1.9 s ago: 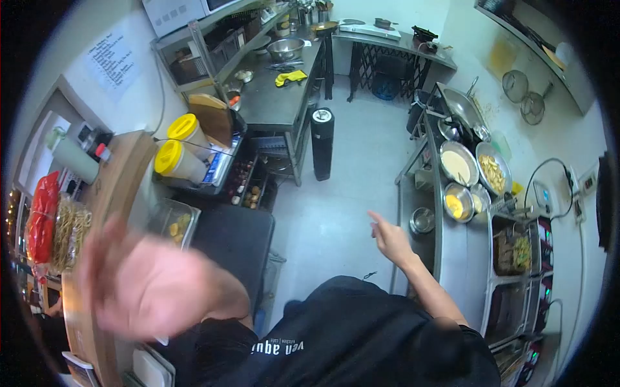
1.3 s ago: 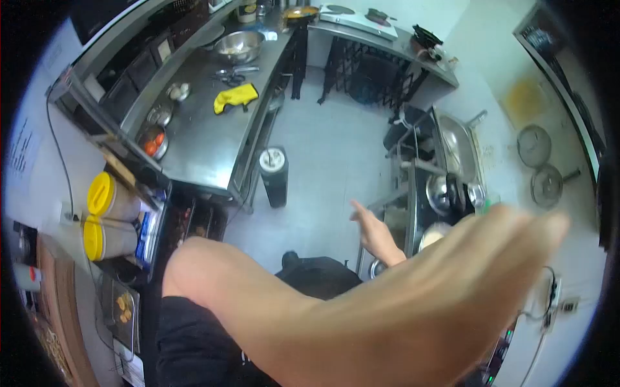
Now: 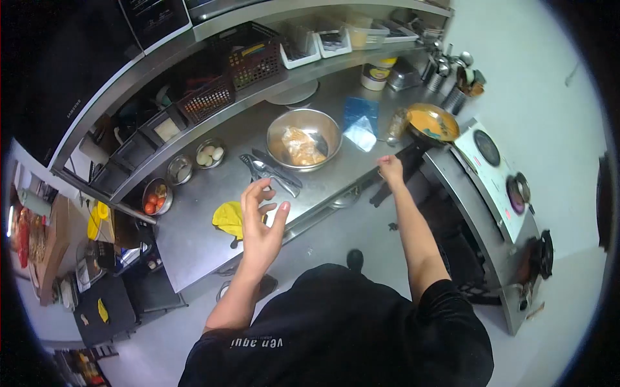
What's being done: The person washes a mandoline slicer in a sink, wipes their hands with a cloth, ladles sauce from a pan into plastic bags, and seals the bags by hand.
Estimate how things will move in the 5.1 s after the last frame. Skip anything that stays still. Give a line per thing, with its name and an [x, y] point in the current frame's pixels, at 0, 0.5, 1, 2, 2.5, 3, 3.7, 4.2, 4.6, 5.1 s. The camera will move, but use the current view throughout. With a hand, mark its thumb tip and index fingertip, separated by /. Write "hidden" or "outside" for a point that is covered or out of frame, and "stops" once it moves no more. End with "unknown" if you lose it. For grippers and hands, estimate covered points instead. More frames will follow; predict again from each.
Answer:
clear plastic bag: [360, 134] [360, 135] [363, 131] [327, 141] [311, 154] [298, 179] [294, 180] [334, 161] [401, 123] [411, 101]
left hand: [286, 207]/[268, 181] [324, 153]/[304, 135] [340, 148]/[331, 143] [305, 135]/[307, 134] [294, 167]/[284, 159] [282, 186]/[275, 179] [284, 194]/[283, 185] [321, 173]/[320, 160] [391, 129]/[388, 118] [405, 107]/[401, 97]
right hand: [379, 158]/[381, 162] [356, 135]/[364, 137] [353, 113]/[354, 114] [337, 139]/[344, 141] [314, 130]/[311, 131] [303, 162]/[301, 169] [299, 162]/[293, 156] [346, 155]/[339, 152] [414, 126]/[410, 117] [418, 100]/[415, 96]

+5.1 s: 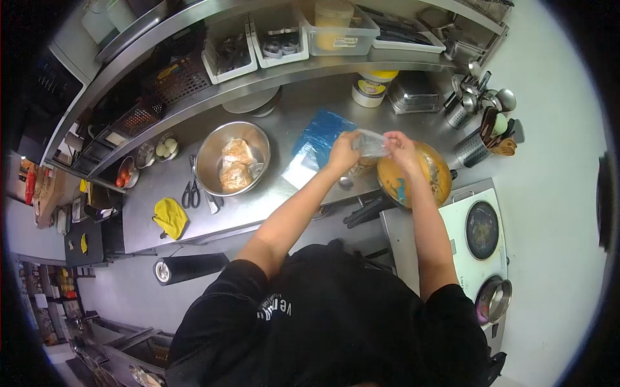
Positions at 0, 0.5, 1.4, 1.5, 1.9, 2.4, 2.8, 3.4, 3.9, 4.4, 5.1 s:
clear plastic bag: [371, 144] [366, 151] [366, 154] [368, 154] [365, 154] stops
teal spatula: [401, 192] [401, 192] [401, 192] [401, 192] [401, 192] [401, 192] [401, 192] [401, 187] [406, 174] [399, 166] [404, 179]
left hand: [357, 150]/[359, 133] [359, 161]/[360, 142] [361, 153]/[352, 143] [367, 156]/[360, 142] [361, 165]/[361, 161] [352, 153]/[347, 146] [350, 162]/[347, 157] [356, 172]/[363, 158] [342, 175]/[336, 153] [329, 176]/[320, 155] [307, 176]/[295, 156]
right hand: [385, 143]/[384, 136] [379, 149]/[377, 146] [383, 154]/[381, 154] [383, 156]/[382, 153] [380, 163]/[384, 156] [371, 168]/[374, 168] [368, 169]/[372, 171] [402, 192]/[412, 190] [418, 178]/[418, 179] [409, 175]/[410, 174] [406, 185]/[412, 184]

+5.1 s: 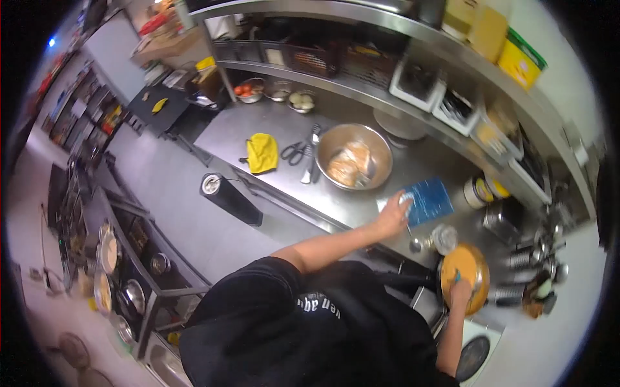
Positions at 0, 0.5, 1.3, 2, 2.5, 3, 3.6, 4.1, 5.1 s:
yellow cloth with dark trim: [262, 153] [262, 153] [262, 153] [255, 152] [270, 148] hidden hidden [203, 116] [203, 116]
crumpled beige napkin: hidden hidden hidden hidden [145, 96] [145, 96] [145, 96] [145, 96] [128, 87]
left hand: [406, 219]/[411, 198] [377, 203]/[379, 181] [268, 233]/[259, 221] [170, 252]/[160, 249] [134, 196]/[128, 192] [108, 160]/[103, 157] [91, 148]/[88, 150] [98, 118]/[97, 120] [121, 84]/[124, 84]
right hand: [454, 282]/[459, 285] [452, 274]/[453, 291] [333, 186]/[340, 170] [257, 158]/[270, 149] [280, 155]/[285, 153] [160, 128]/[164, 126] [123, 137]/[127, 136] [134, 104]/[136, 101] [121, 81]/[121, 84]

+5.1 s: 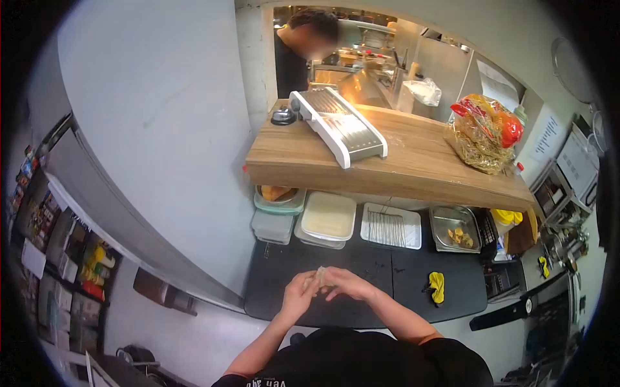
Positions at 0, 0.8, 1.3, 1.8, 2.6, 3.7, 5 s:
white and steel mandoline slicer: [338, 124] [338, 124] [338, 124] [338, 124] [338, 124] [338, 124] [360, 122]
crumpled beige napkin: [321, 279] [336, 254] [322, 276] stops
left hand: [316, 280]/[315, 274] [332, 255]/[325, 241] [483, 226]/[534, 298] [530, 205]/[542, 278] [508, 250]/[534, 303] [334, 139]/[326, 139] [353, 134]/[332, 111]
right hand: [324, 273]/[317, 280] [361, 249]/[357, 249] [401, 234]/[395, 227] [427, 150]/[423, 155] stops

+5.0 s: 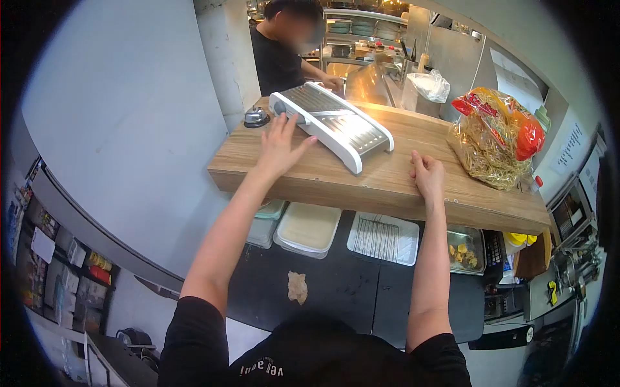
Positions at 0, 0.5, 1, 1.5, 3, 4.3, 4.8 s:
white and steel mandoline slicer: [332, 123] [330, 124] [330, 124] [330, 124] [323, 124] [374, 180] [410, 255]
left hand: [313, 140]/[293, 113] [302, 148]/[287, 138] [299, 148]/[287, 139] [298, 147]/[288, 139] outside [347, 190]/[359, 185] [397, 272]/[408, 251]
right hand: [414, 153]/[414, 163] [415, 152]/[412, 162] [417, 153]/[413, 162] [418, 152]/[413, 162] [365, 142]/[381, 133] [405, 253]/[411, 231] [472, 301]/[479, 290]

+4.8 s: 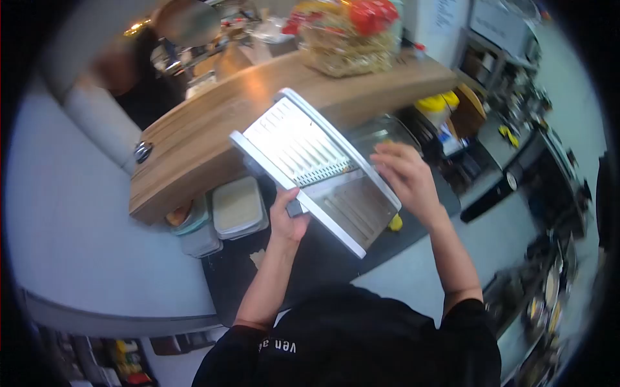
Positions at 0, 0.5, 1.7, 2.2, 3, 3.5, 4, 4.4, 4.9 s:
white and steel mandoline slicer: [316, 172] [440, 232] [564, 208] [575, 203] [574, 214] [577, 244] [574, 251] stops
left hand: [293, 190]/[298, 168] [424, 239]/[434, 223] [563, 201]/[565, 202] [574, 195]/[575, 199] [577, 205]/[576, 213] [582, 248]/[582, 249] [578, 267]/[579, 267] [577, 264]/[577, 269] [576, 265]/[575, 271]
right hand: [380, 170]/[379, 157] [469, 259]/[471, 251] [582, 200]/[588, 193] [586, 210]/[583, 215] [578, 214]/[574, 219] [581, 241]/[578, 244] [579, 249]/[577, 250] stops

